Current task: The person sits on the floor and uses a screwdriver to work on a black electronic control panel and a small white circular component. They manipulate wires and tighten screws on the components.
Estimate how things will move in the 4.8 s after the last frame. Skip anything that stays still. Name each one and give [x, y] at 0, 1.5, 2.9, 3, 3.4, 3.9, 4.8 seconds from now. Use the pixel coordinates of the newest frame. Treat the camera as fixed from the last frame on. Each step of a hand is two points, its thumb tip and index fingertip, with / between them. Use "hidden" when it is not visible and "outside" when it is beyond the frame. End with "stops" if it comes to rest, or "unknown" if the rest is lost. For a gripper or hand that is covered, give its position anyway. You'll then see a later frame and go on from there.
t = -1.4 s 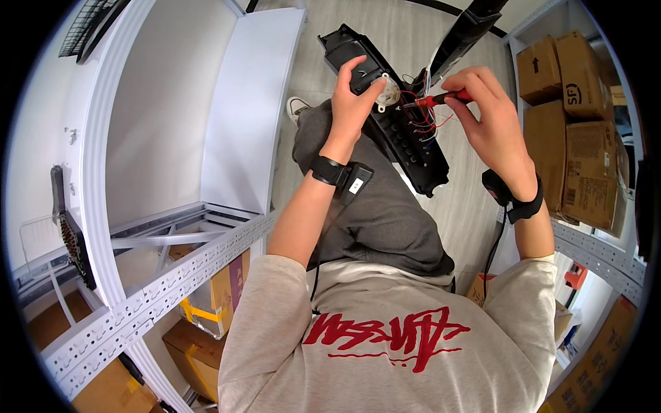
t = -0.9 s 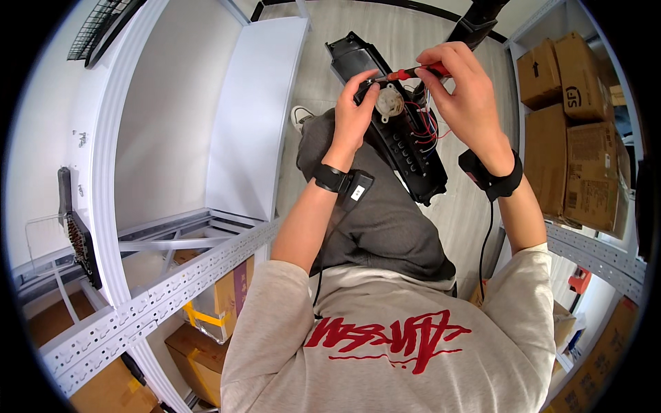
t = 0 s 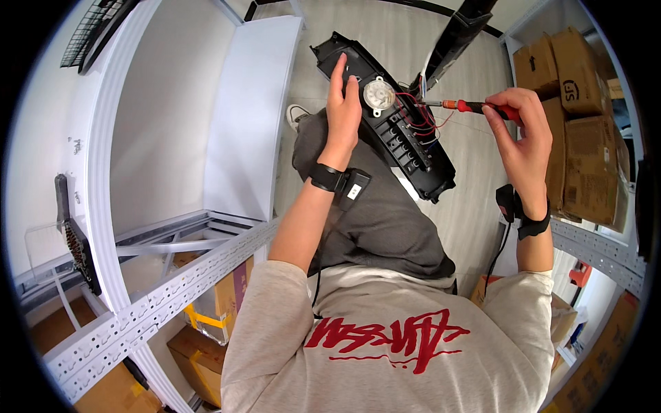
red and black screwdriver: [471, 106] [461, 167] [460, 165] stops
left hand: [351, 75]/[342, 55] [374, 81]/[341, 56] stops
right hand: [490, 108]/[496, 100] [472, 174]/[468, 168] [468, 170]/[487, 168] [468, 165]/[491, 165] [468, 174]/[489, 172] [475, 168]/[498, 169] [477, 172]/[487, 165]

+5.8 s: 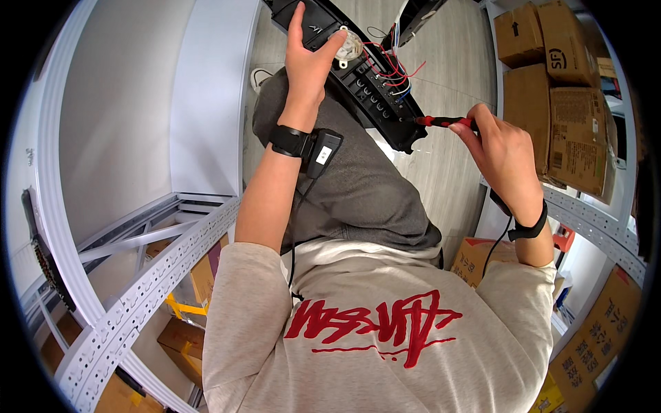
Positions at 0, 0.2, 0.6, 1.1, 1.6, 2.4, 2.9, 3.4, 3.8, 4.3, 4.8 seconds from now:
red and black screwdriver: [441, 122] [441, 121] [444, 121] [447, 118] [449, 120] [460, 117] [402, 22] [393, 22] [516, 64] [423, 107] [418, 104]
black push-button switch assembly: [380, 89] [381, 90] [383, 90] [384, 89] [383, 90] [383, 90] [385, 98] [387, 103] [388, 99] [385, 91] [383, 88]
left hand: [344, 33]/[308, 4] [344, 33]/[307, 4] [343, 32]/[307, 4] [342, 32]/[306, 4] [343, 33]/[306, 5] [339, 31]/[310, 8] [330, 33]/[321, 15] [329, 34]/[335, 30] [312, 29]/[317, 17] [317, 27]/[310, 14] [321, 27]/[310, 18]
right hand: [464, 131]/[479, 128] [459, 131]/[467, 120] [464, 126]/[469, 115] [462, 120]/[464, 111] [456, 123]/[462, 108] [476, 125]/[477, 116] [421, 29]/[427, 18] [411, 25]/[417, 12] [508, 62]/[520, 48] [406, 114]/[409, 90] [408, 110]/[408, 86]

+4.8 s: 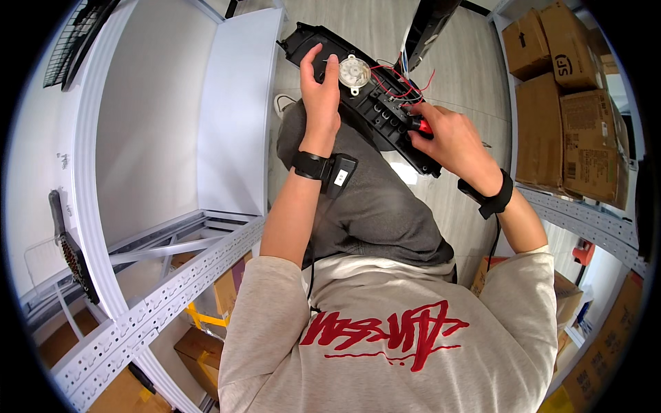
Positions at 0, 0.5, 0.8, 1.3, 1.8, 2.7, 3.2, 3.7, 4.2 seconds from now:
black plastic control panel housing: [365, 100] [364, 101] [367, 102] [369, 102] [372, 101] [369, 100] [355, 93] [310, 89] [306, 89]
red and black screwdriver: [427, 127] [428, 126] [459, 108] [476, 91] [435, 106] [369, 71] [427, 48] [375, 45] [352, 52]
white round timer with red wires: [354, 72] [356, 73] [356, 73] [355, 74] [355, 73] [357, 75] [405, 62] [351, 71] [332, 72]
black push-button switch assembly: [393, 114] [395, 113] [414, 101] [448, 99] [420, 96] hidden hidden hidden hidden
left hand: [335, 58]/[325, 49] [335, 58]/[323, 46] [336, 58]/[325, 46] [334, 58]/[324, 48] [335, 57]/[326, 47] [331, 60]/[326, 45] [297, 53]/[292, 34] [247, 60]/[239, 42] [238, 57]/[226, 44]
right hand: [418, 133]/[416, 111] [418, 135]/[422, 116] [444, 121]/[444, 101] [475, 99]/[465, 82] [434, 111]/[427, 98] [361, 92]/[355, 59] [404, 78]/[395, 49] [357, 88]/[339, 65] [329, 92]/[321, 67]

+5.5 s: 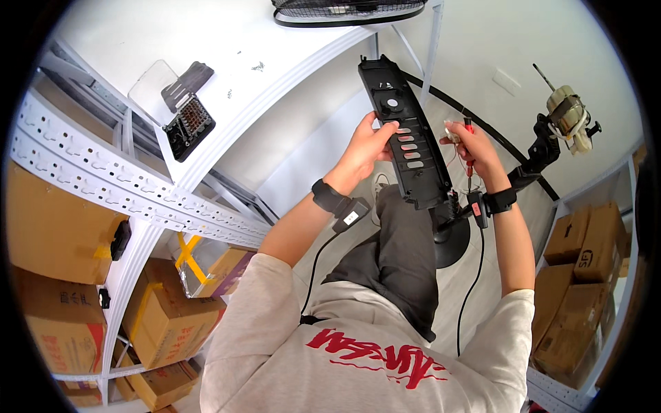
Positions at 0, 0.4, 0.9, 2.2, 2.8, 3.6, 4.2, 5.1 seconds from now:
black plastic control panel housing: [407, 134] [376, 92] [322, 53] [313, 42] [302, 38] stops
red and black screwdriver: [470, 150] [448, 150] [437, 138] [458, 149] [492, 180] [496, 197] [493, 202] [478, 204]
white round timer with red wires: [451, 132] [440, 150] [419, 140] [439, 143] [474, 153] [442, 168] [443, 183] [442, 189]
left hand: [395, 122]/[388, 116] [355, 73]/[356, 74] [305, 41]/[311, 50] [312, 14]/[301, 11] [470, 157]/[470, 143] [443, 170]/[447, 162] [439, 183]/[449, 177] [440, 179]/[451, 180]
right hand: [448, 122]/[446, 133] [426, 140]/[431, 140] [414, 138]/[423, 140] [434, 143]/[443, 144] [472, 158]/[475, 149] [503, 177]/[489, 181] [511, 196]/[496, 199] [493, 204]/[484, 200]

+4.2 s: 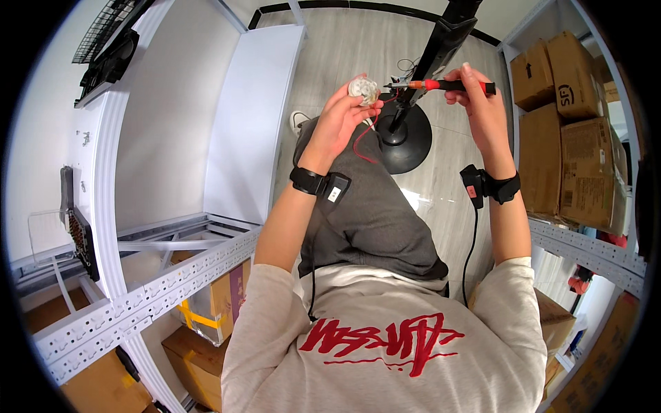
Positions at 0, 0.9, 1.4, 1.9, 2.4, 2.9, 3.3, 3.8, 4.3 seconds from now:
red and black screwdriver: [442, 85] [423, 96] [419, 96] [418, 95] [422, 95] [420, 98] [417, 91] stops
right hand: [465, 66]/[445, 78] [444, 88]/[428, 88] [442, 89]/[426, 89] [440, 89]/[425, 88] [436, 90]/[429, 96] [434, 105]/[430, 91] [434, 94]/[441, 83] [429, 99]/[439, 86] [424, 93]/[435, 81]

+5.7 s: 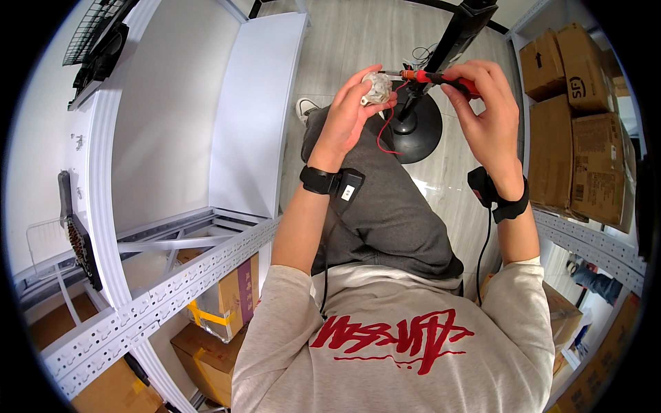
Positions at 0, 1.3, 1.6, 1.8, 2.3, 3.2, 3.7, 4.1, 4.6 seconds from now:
red and black screwdriver: [434, 77] [439, 88] [438, 89] [437, 89] [435, 90] [430, 91] [428, 91] stops
left hand: [367, 80]/[381, 68] [366, 77]/[376, 79] stops

